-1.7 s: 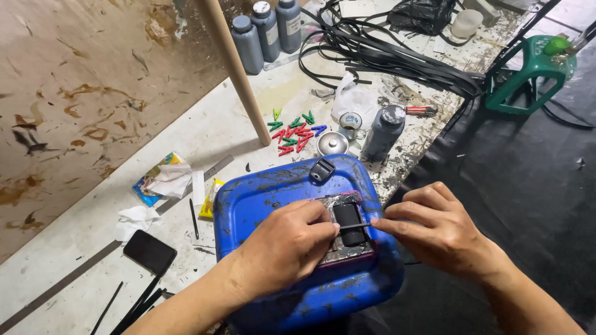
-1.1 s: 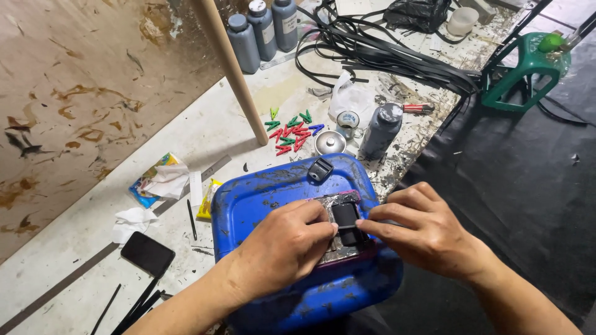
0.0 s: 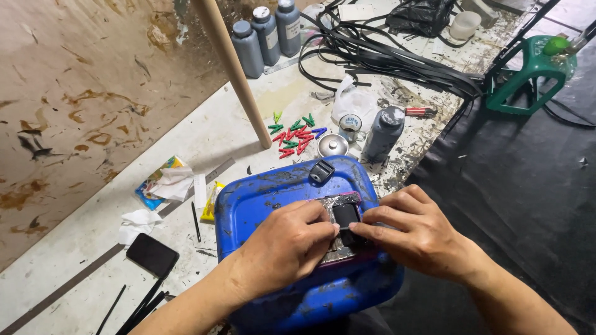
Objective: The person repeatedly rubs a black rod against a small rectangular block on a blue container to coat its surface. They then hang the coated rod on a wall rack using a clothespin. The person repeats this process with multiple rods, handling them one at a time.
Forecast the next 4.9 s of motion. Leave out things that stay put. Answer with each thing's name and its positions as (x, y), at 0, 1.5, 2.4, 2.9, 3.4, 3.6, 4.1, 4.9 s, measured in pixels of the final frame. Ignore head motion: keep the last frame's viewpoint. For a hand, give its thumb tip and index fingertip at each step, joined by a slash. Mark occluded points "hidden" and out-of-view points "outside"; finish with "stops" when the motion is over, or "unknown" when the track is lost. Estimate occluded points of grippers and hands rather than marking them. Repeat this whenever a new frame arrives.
right hand: (372, 235)/(351, 226) (384, 233)/(367, 222) (376, 237)/(354, 225) (381, 234)/(359, 224) (385, 237)/(363, 223) (384, 232)/(369, 223) (383, 234)/(364, 225) (389, 229)/(373, 223)

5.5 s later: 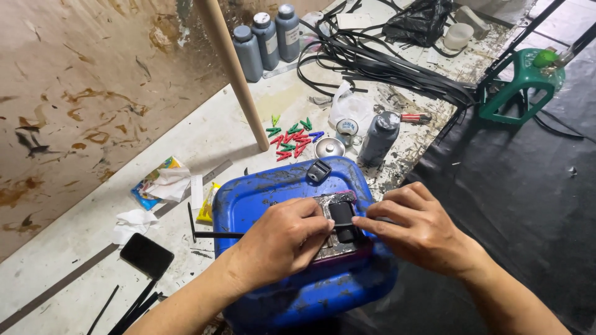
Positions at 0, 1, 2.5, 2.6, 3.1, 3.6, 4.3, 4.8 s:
long thin black strip: (344, 224) (339, 226) (346, 224) (340, 226) (345, 225) (352, 224) (368, 222) (377, 220)
left hand: (331, 231)/(326, 235) (329, 231)/(327, 234) (328, 232)/(323, 236) (329, 232)/(321, 237) (323, 236)/(332, 230) (332, 231)/(329, 237) (342, 230)/(354, 227) (349, 228)/(355, 231)
right hand: (374, 232)/(355, 220) (365, 230)/(346, 221) (379, 227)/(363, 218) (369, 233)/(349, 221) (377, 226)/(354, 219) (388, 225)/(367, 218) (411, 220)/(383, 217) (417, 221)/(393, 215)

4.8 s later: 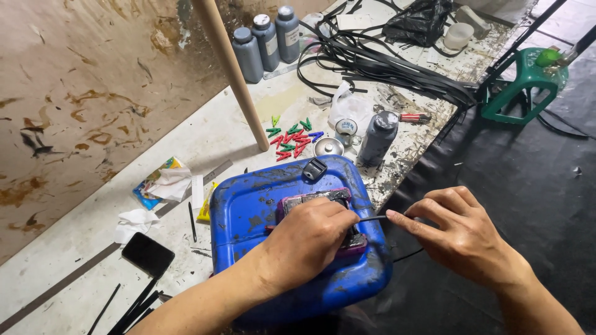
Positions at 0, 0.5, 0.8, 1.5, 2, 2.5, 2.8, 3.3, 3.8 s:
long thin black strip: (373, 218) (380, 217) (381, 220) (396, 267) outside outside outside outside outside
left hand: (346, 225)/(352, 229) (349, 223)/(353, 228) (353, 225)/(356, 227) (382, 290)/(372, 296) outside outside outside outside unknown
right hand: (414, 219)/(390, 213) (421, 217)/(396, 212) (424, 221)/(399, 216) (451, 265)/(419, 259) outside outside outside outside outside

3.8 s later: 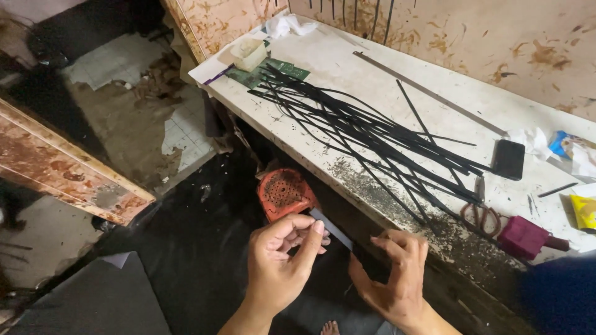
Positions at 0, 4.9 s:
long thin black strip: (339, 235) outside
right hand: (356, 252)/(378, 241) outside

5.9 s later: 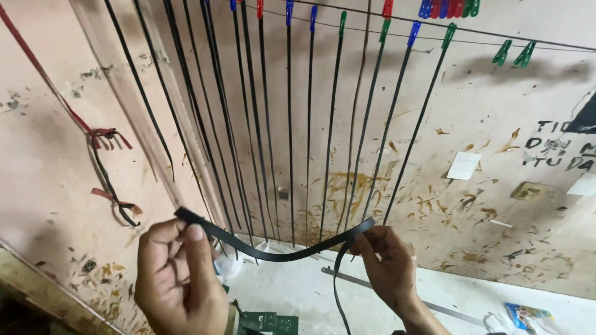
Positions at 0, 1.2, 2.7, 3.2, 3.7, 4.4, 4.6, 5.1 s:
long thin black strip: (340, 239) (325, 155) (316, 127) (314, 118) (312, 108) (310, 106) (309, 107) (297, 119)
red plastic clothespin: (387, 7) (387, 7) outside outside outside outside outside outside
left hand: (195, 234)/(195, 231) (323, 90)/(327, 92) (321, 51)/(322, 59) (315, 33)/(317, 41) (311, 21)/(313, 27) (311, 16)/(312, 25) (311, 16)/(313, 22) (300, 69)/(294, 61)
right hand: (359, 239)/(362, 238) (403, 74)/(416, 60) outside outside outside outside outside outside

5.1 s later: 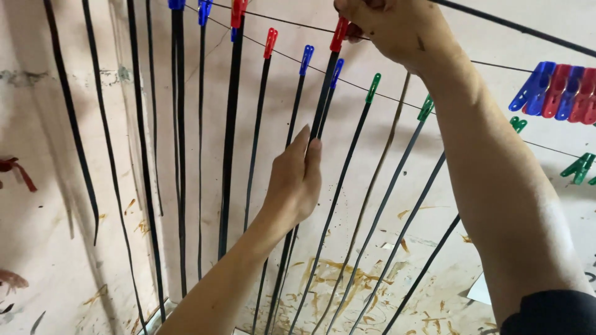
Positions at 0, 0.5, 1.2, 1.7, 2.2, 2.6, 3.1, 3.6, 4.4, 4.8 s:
long thin black strip: (296, 209) (276, 198) (278, 204) (252, 287) (252, 287) (252, 287) (252, 287) hidden hidden hidden
red plastic clothespin: (339, 34) (302, 29) (310, 29) hidden hidden hidden hidden hidden hidden hidden
left hand: (315, 142)/(306, 127) (285, 180)/(276, 165) (286, 198)/(275, 180) (321, 293)/(327, 269) outside outside outside outside unknown
right hand: outside/(356, 25) outside/(314, 21) (347, 25)/(342, 34) (336, 124)/(343, 100) outside outside outside outside outside outside

